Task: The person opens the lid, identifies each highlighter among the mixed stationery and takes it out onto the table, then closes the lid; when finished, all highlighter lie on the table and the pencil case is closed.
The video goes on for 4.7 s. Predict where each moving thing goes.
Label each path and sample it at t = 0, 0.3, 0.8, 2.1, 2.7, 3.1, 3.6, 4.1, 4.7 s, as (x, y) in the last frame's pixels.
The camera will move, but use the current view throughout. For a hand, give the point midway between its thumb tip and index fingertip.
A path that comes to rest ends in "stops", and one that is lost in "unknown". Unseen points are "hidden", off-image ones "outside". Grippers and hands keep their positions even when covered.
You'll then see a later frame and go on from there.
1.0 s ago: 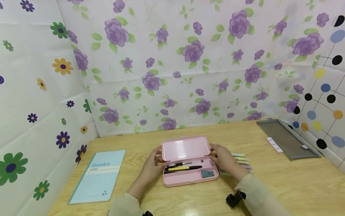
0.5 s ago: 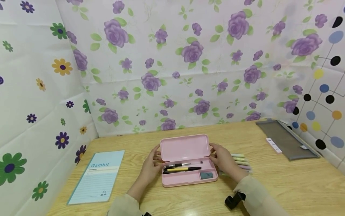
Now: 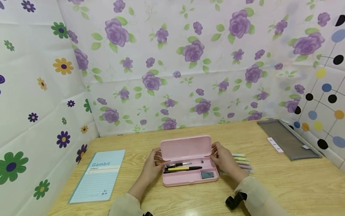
left hand: (163, 154) (164, 157) (164, 158) (165, 159) (169, 165) (173, 164) (176, 167) stops
right hand: (208, 151) (207, 152) (205, 153) (203, 150) (203, 155) (201, 160) (200, 166) stops

